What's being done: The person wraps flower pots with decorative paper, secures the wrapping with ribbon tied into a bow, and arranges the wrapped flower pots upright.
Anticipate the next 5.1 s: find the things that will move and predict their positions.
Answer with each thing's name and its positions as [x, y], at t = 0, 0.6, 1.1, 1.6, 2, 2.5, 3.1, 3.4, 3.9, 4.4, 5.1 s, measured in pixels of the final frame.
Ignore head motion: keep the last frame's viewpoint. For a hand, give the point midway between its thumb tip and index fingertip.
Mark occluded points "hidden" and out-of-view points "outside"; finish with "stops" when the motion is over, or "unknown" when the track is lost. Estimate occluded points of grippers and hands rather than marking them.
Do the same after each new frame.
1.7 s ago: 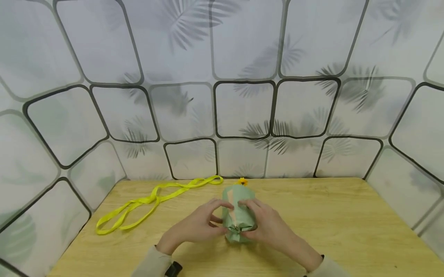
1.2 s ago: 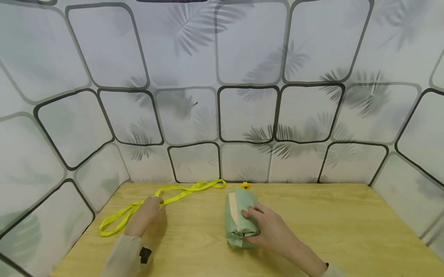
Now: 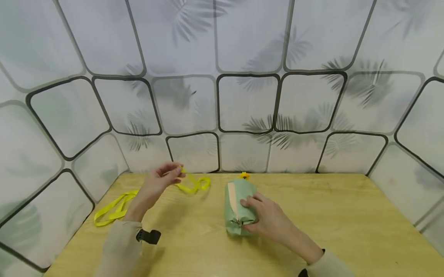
yellow ribbon: [179, 185] [174, 185] [175, 185] [159, 182] [159, 181] [163, 181] [165, 181] [165, 181] [165, 181] [165, 181] [168, 181]
left hand: [183, 169] [179, 163] [184, 161] [203, 154] [217, 151] [252, 146] [237, 197] [240, 214] [242, 216] [244, 214] [247, 212]
right hand: [242, 215] [242, 215] [243, 215] [243, 216] [244, 215] [244, 216] [245, 216] [246, 215] [247, 216] [251, 214] [271, 194]

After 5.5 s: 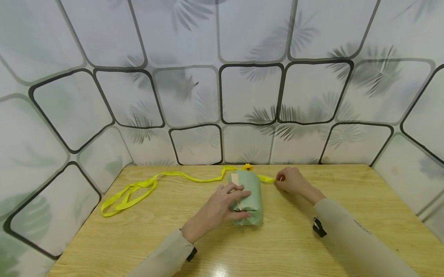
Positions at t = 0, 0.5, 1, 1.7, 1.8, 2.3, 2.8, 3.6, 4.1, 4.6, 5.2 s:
flower pot wrapped in green paper: [248, 196] [248, 196] [247, 197] [247, 197] [247, 196] [247, 196] [247, 197] [245, 196] [245, 195] [247, 190] [239, 171]
yellow ribbon: [173, 174] [187, 175] [201, 176] [215, 176] [218, 177] [220, 176] [221, 175] [216, 177] stops
left hand: [250, 204] [250, 205] [250, 205] [250, 205] [250, 204] [250, 205] [249, 206] [244, 204] [242, 202] [243, 196] [237, 180]
right hand: [275, 182] [290, 177] [308, 180] [333, 182] [338, 182] [349, 181] [318, 182] [248, 205] [247, 204] [250, 194] [245, 177]

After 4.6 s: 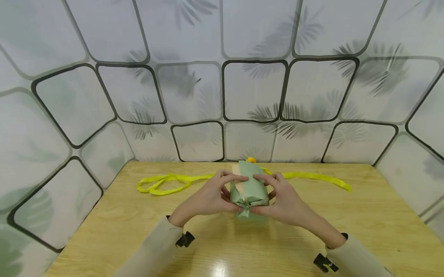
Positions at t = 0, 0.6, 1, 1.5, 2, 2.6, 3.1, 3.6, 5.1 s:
flower pot wrapped in green paper: [249, 188] [241, 168] [242, 170] [241, 171] [241, 171] [242, 180] [243, 186] [243, 191] [244, 193]
yellow ribbon: [210, 176] [210, 176] [210, 176] [210, 176] [192, 177] [197, 184] [198, 192] [192, 196] [268, 200]
left hand: [244, 194] [238, 177] [239, 175] [239, 175] [239, 176] [241, 186] [241, 194] [242, 200] [246, 204]
right hand: [251, 192] [246, 175] [246, 174] [247, 175] [247, 176] [248, 186] [249, 195] [250, 200] [297, 206]

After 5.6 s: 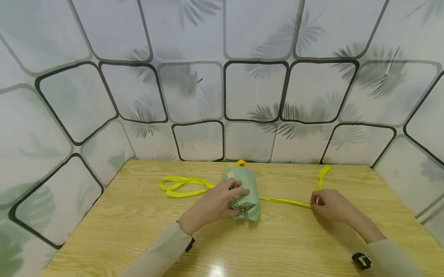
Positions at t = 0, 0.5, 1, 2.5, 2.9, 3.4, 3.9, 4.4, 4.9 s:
yellow ribbon: [269, 199] [266, 197] [266, 197] [217, 189] stops
left hand: [245, 203] [245, 204] [242, 203] [180, 195] [152, 155] [158, 156] [187, 165] [208, 165] [239, 166]
right hand: [311, 206] [267, 203] [247, 205] [242, 198] [242, 197] [242, 196] [242, 196] [242, 196] [243, 202]

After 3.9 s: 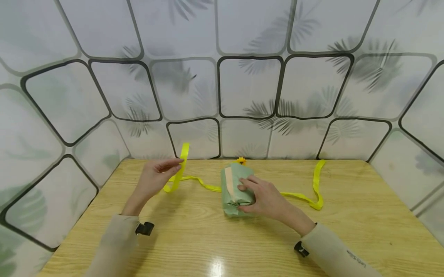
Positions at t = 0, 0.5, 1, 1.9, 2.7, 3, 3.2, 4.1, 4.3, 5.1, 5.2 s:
yellow ribbon: [212, 188] [212, 188] [213, 190] [219, 183] [233, 182] [234, 183] [235, 183] [238, 183] [238, 183] [242, 184] [242, 182]
left hand: [182, 164] [203, 163] [234, 164] [228, 178] [237, 204] [239, 205] [239, 203] [244, 205] stops
right hand: [238, 194] [238, 194] [239, 200] [237, 191] [238, 196] [243, 196] [243, 196] [244, 196] [245, 196] [261, 187] [263, 185]

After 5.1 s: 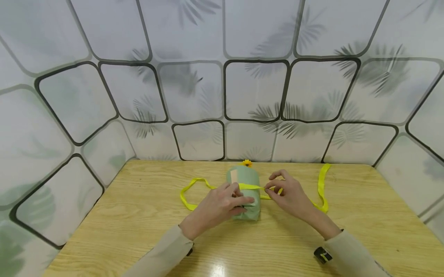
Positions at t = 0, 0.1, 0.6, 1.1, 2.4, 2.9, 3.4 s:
yellow ribbon: [246, 186] [247, 185] [248, 182] [251, 180] [264, 181] [267, 184] [268, 187]
right hand: [266, 190] [268, 188] [275, 183] [286, 181] [311, 183] [322, 186] [333, 191]

